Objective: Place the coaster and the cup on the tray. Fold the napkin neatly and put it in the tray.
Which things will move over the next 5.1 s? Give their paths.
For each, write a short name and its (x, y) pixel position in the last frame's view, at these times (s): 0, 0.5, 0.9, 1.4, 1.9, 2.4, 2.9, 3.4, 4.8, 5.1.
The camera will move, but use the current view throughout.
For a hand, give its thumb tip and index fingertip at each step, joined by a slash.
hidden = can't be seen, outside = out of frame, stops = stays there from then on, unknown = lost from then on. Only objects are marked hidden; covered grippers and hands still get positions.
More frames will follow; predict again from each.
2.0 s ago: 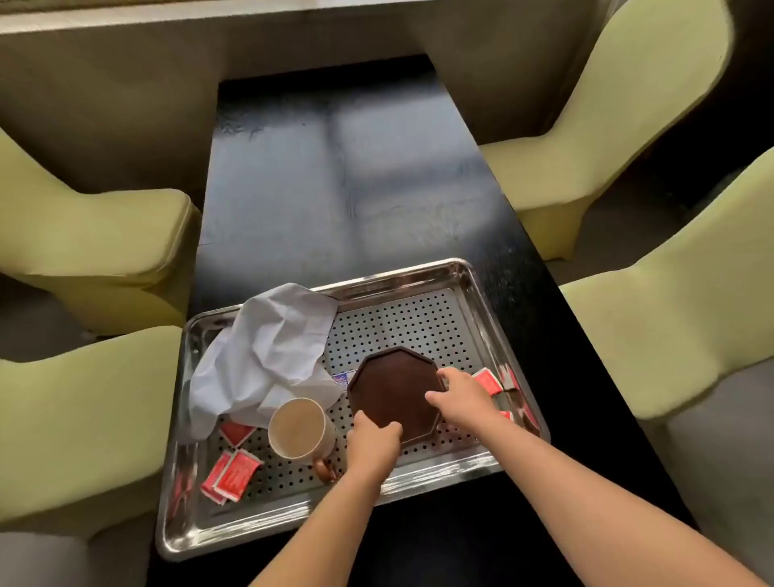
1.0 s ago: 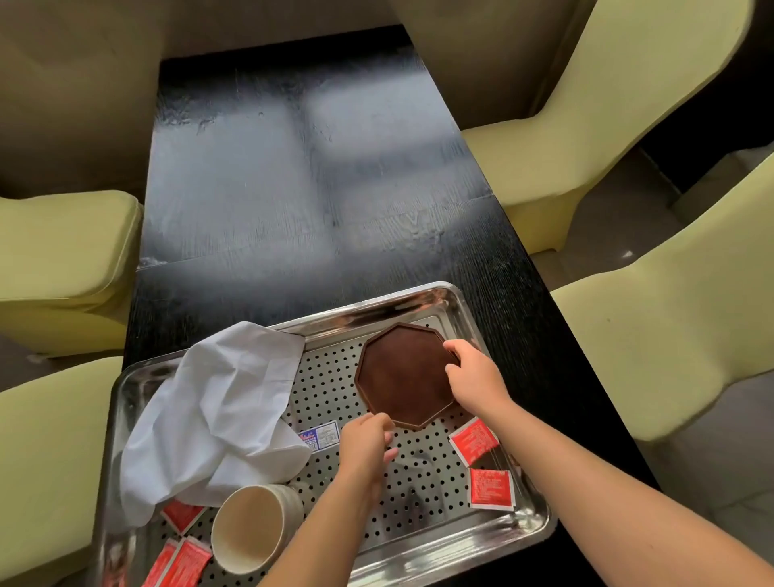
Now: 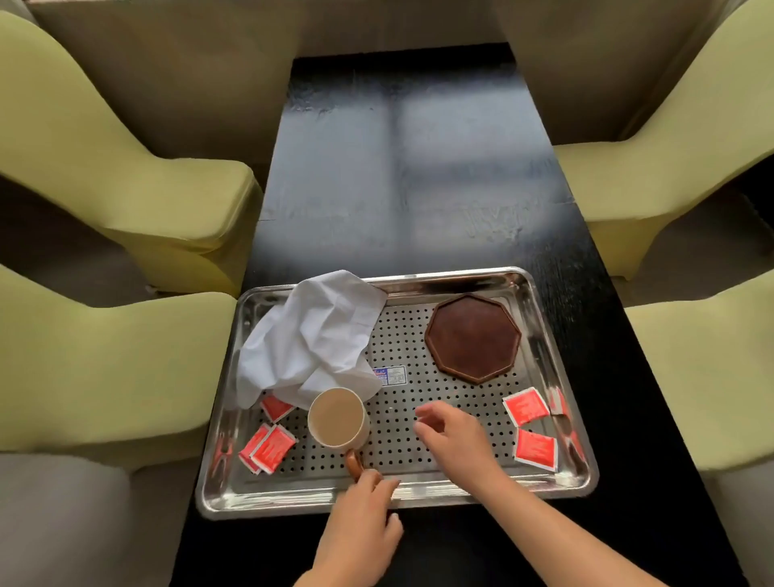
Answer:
cream cup with brown handle: (340, 422) (337, 421) (343, 429) (450, 361) (481, 317) (476, 318) (472, 327) stops
white cloth napkin: (314, 339) (314, 339) (314, 339) (314, 339) (314, 339) (314, 339) (314, 339) (314, 339) (346, 360) (319, 436)
left hand: (400, 507)/(402, 469) (346, 506)/(346, 487) (335, 475)/(334, 459) (344, 473)/(335, 446) (345, 473)/(336, 447) (344, 474)/(338, 447) (341, 474)/(336, 451) (320, 427)/(306, 399) (323, 367)/(321, 342) (299, 442)/(300, 421)
right hand: (414, 421)/(412, 411) (333, 451)/(356, 452) (372, 439)/(382, 455) (473, 381)/(478, 399) (500, 332)/(501, 352) (497, 328)/(503, 341) (471, 372)/(472, 372) (363, 398)/(359, 381) (426, 432)/(423, 426) (422, 496)/(419, 494)

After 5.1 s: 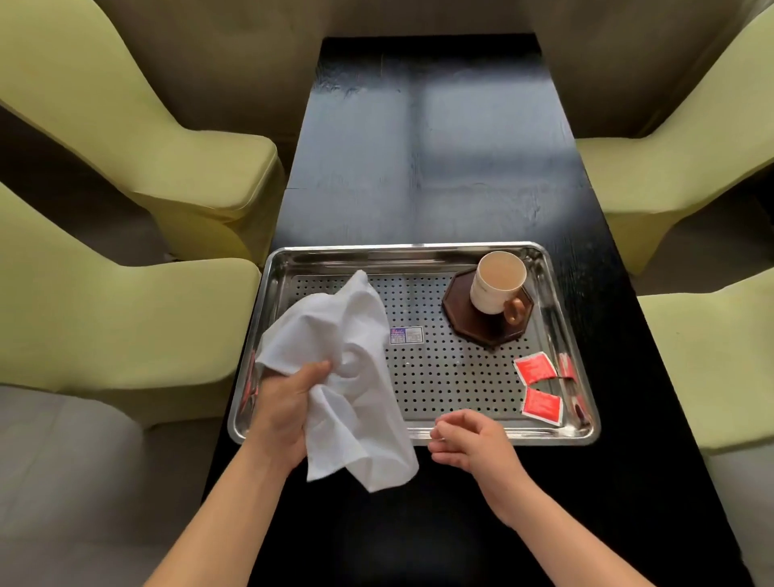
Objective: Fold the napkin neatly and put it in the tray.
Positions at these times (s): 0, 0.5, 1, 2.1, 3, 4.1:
white cloth napkin: (345, 375) (334, 480) (339, 469) (340, 460) (347, 455) (365, 470)
perforated steel tray: (409, 340) (409, 340) (409, 340) (416, 326) (415, 293) (416, 288)
left hand: (333, 368)/(333, 352) (310, 495)/(301, 483) (366, 514)/(329, 468) (370, 521)/(347, 466) (370, 511)/(350, 463) (342, 448)/(356, 439)
right hand: (439, 430)/(435, 429) (442, 462)/(438, 463) (456, 439)/(453, 445) (453, 407)/(448, 410) (448, 367)/(446, 366) (446, 420)/(443, 414)

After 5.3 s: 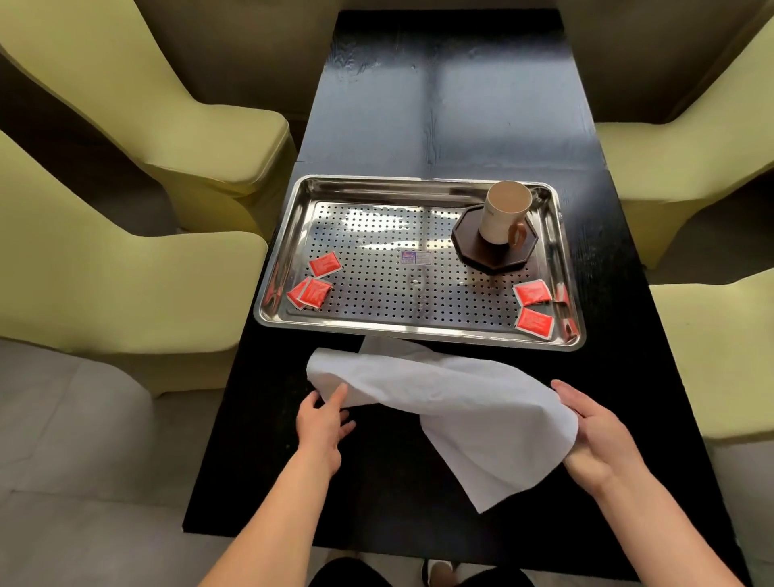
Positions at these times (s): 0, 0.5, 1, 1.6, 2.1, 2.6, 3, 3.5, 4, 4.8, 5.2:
white cloth napkin: (466, 405) (466, 405) (422, 440) (435, 429) (470, 308) (414, 451) (419, 487) (406, 488) (407, 483) (406, 484) (417, 415)
left hand: (345, 390)/(325, 391) (341, 376)/(331, 368) (306, 397)/(308, 400) (330, 434)/(306, 407) (258, 257)/(255, 233) (267, 473)/(278, 455) (270, 547)/(283, 527) (250, 553)/(266, 530) (252, 558)/(265, 518) (244, 513)/(257, 522) (224, 357)/(236, 365)
right hand: (555, 390)/(543, 384) (539, 440)/(535, 427) (546, 403)/(537, 406) (557, 405)/(551, 397) (746, 262)/(738, 248) (597, 512)/(594, 500) (592, 557)/(589, 547) (600, 572)/(578, 548) (598, 570)/(588, 562) (580, 540)/(577, 549) (629, 395)/(622, 404)

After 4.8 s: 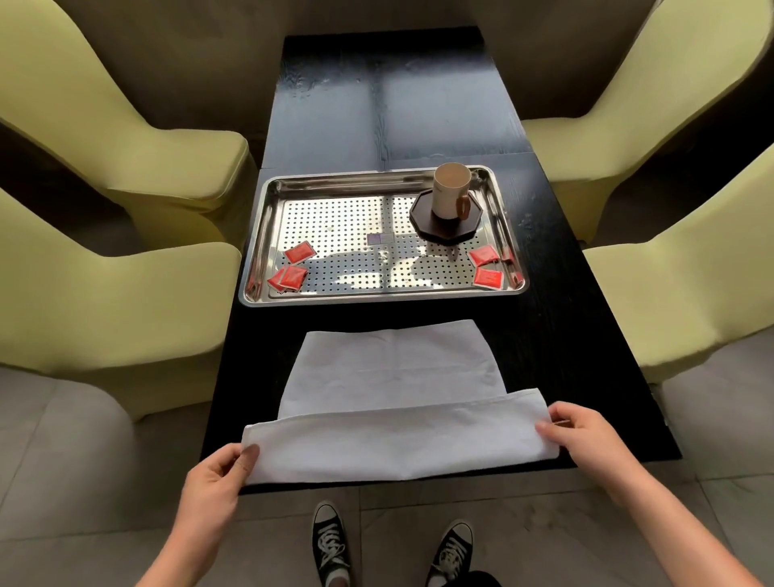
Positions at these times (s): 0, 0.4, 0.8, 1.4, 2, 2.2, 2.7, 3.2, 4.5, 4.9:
white cloth napkin: (393, 405) (392, 326) (401, 378) (398, 422) (390, 416) (389, 415) (388, 413) (389, 410) (402, 371) (383, 400)
left hand: (255, 448)/(267, 458) (227, 302)/(238, 309) (232, 405)/(248, 409) (253, 439)/(265, 445) (267, 412)/(267, 412) (276, 434)/(267, 421) (273, 399)/(265, 400) (267, 409)/(254, 404) (260, 372)/(262, 370) (265, 456)/(261, 451)
right hand: (538, 427)/(536, 434) (548, 289)/(543, 294) (573, 388)/(564, 393) (552, 420)/(547, 426) (488, 352)/(490, 362) (485, 352)/(486, 360) (481, 360)/(486, 368) (478, 355)/(486, 347) (507, 378)/(508, 379) (498, 441)/(499, 439)

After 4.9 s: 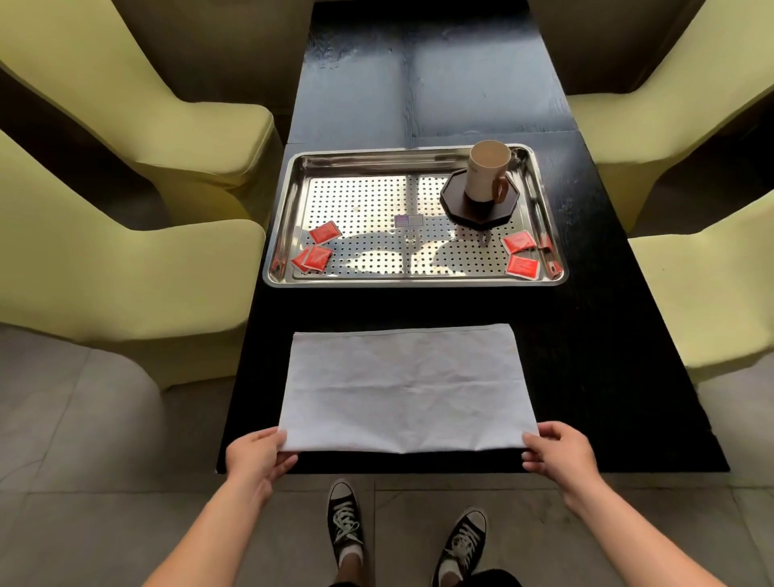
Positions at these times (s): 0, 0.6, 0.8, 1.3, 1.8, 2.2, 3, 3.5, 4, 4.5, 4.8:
white cloth napkin: (406, 389) (427, 384) (441, 380) (463, 385) (470, 386) (471, 387) (466, 389) (467, 401) (472, 383) stops
left hand: (286, 437)/(283, 432) (341, 375)/(344, 371) (419, 377)/(423, 373) (498, 424)/(505, 417) (541, 428)/(540, 416) (418, 421)/(391, 404) (404, 435)/(406, 424) (400, 458)/(406, 426) (417, 416)/(429, 392) (422, 399)/(428, 405) (417, 390)/(421, 405)
right hand: (526, 439)/(527, 437) (457, 400)/(450, 397) (452, 357)/(439, 374) (493, 337)/(502, 354) (510, 336)/(513, 338) (544, 395)/(545, 393) (532, 442)/(536, 421) (541, 456)/(533, 430) (544, 395)/(542, 394) (545, 377)/(540, 376) (524, 350)/(522, 353)

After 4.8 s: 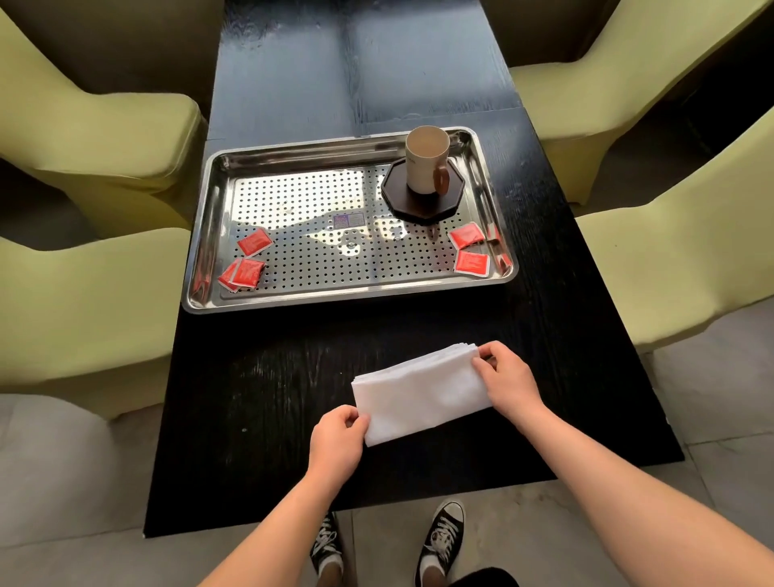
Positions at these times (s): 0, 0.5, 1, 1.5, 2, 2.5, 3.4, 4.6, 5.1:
white cloth napkin: (421, 393) (418, 388) (418, 384) (420, 386) (410, 388) (388, 392) (423, 390) (417, 400) (352, 406)
left hand: (364, 414)/(369, 430) (361, 410)/(352, 415) (409, 411)/(385, 370) (401, 412)/(370, 369) (370, 418)/(367, 425) (348, 409)/(350, 408) (416, 417)/(405, 395) (394, 399)/(404, 392) (324, 401)/(335, 394)
right hand: (475, 357)/(473, 361) (465, 344)/(469, 350) (413, 399)/(410, 362) (458, 386)/(478, 341) (469, 398)/(476, 394) (397, 382)/(389, 377) (441, 397)/(455, 377) (445, 389)/(440, 392) (375, 414)/(374, 412)

